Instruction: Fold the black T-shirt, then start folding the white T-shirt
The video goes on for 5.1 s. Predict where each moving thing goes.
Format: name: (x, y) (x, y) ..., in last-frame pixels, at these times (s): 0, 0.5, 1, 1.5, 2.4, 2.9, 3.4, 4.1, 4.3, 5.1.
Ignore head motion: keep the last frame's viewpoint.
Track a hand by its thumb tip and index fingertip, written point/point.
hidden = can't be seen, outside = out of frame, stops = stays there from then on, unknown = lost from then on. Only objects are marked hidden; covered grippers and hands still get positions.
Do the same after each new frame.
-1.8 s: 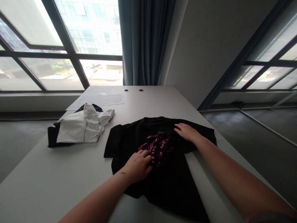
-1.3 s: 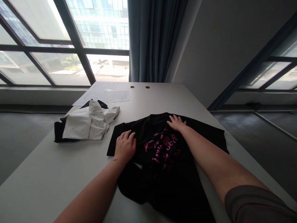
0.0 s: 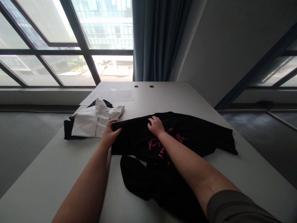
black T-shirt with pink lettering: (165, 157) (165, 157) (165, 155) (165, 154) (169, 157) (170, 157) (172, 156) (171, 156) stops
left hand: (120, 128)/(117, 121) (130, 136)/(131, 130) (120, 134)/(117, 127) (125, 140)/(125, 134) (131, 144)/(132, 136) (122, 139)/(121, 139) (123, 139)/(121, 138) (123, 138)/(123, 132) (123, 139)/(123, 133) (138, 119)/(136, 115)
right hand: (149, 123)/(148, 119) (148, 123)/(148, 118) (149, 117)/(150, 111) (152, 116)/(151, 113) (210, 135)/(212, 130) (219, 129)/(221, 127) unknown

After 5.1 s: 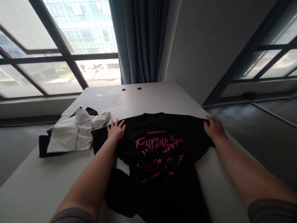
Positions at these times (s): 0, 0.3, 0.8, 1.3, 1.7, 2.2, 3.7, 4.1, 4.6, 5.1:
left hand: (125, 125)/(124, 120) (125, 124)/(123, 120) (125, 124)/(123, 119) (126, 121)/(123, 117) (127, 122)/(126, 117) (130, 125)/(130, 118) stops
right hand: (205, 122)/(206, 117) (202, 123)/(202, 120) (160, 120)/(162, 115) (141, 120)/(143, 115) (141, 118)/(145, 112) (158, 122)/(161, 115) (193, 117)/(195, 115) (191, 118)/(195, 116) (182, 115)/(182, 115) (192, 121)/(191, 117)

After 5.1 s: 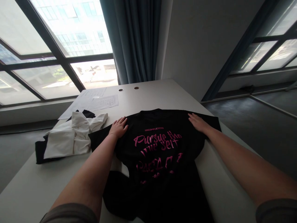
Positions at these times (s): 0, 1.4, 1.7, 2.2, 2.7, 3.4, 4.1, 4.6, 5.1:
right hand: (190, 117)/(189, 114) (190, 116)/(189, 113) (195, 119)/(192, 117) (211, 123)/(217, 125) (219, 118)/(223, 113) (190, 121)/(189, 117) (193, 120)/(192, 116) (201, 154)/(196, 144) (186, 217)/(181, 200)

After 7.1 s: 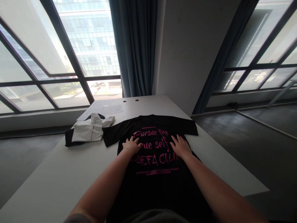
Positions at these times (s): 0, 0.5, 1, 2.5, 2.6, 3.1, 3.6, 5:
left hand: (142, 143)/(139, 139) (128, 128)/(123, 125) (124, 125)/(121, 122) unknown
right hand: (171, 142)/(173, 136) (172, 144)/(173, 137) (173, 145)/(174, 138) (172, 145)/(172, 139) (172, 145)/(172, 139) (172, 145)/(172, 139) (172, 145)/(172, 138) (124, 123)/(127, 123)

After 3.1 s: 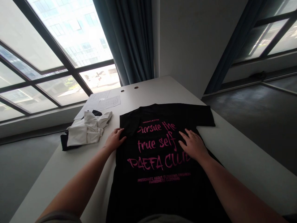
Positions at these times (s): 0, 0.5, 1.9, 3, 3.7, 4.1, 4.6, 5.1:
black T-shirt with pink lettering: (157, 157) (158, 156) (154, 155) (154, 156) (152, 155) (150, 156) (150, 158) (153, 159)
left hand: (125, 137)/(124, 130) (121, 132)/(120, 132) (120, 136)/(120, 133) (115, 135)/(120, 130) (126, 139)/(126, 132) (131, 154)/(129, 143) (121, 180)/(121, 163) (114, 215)/(115, 199)
right hand: (180, 141)/(180, 132) (180, 140)/(180, 132) (123, 118)/(126, 118) (126, 120)/(129, 115) (125, 122)/(125, 118) (125, 121)/(125, 117) (154, 143)/(151, 135) (190, 168)/(186, 156)

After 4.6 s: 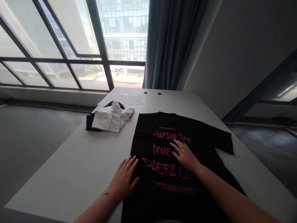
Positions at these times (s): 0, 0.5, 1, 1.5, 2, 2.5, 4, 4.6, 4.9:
black T-shirt with pink lettering: (168, 165) (173, 168) (175, 171) (175, 174) (169, 169) (165, 166) (168, 165) (166, 168) (169, 167)
left hand: (135, 177)/(139, 160) (125, 208)/(128, 193) (120, 220)/outside (125, 207)/(122, 208) unknown
right hand: (172, 152)/(170, 143) (209, 190)/(205, 176) (226, 201)/(223, 203) (229, 202)/(225, 198) (200, 164)/(198, 154) (204, 166)/(199, 157) (216, 143)/(217, 138) (229, 134)/(232, 128) (229, 125)/(222, 120)

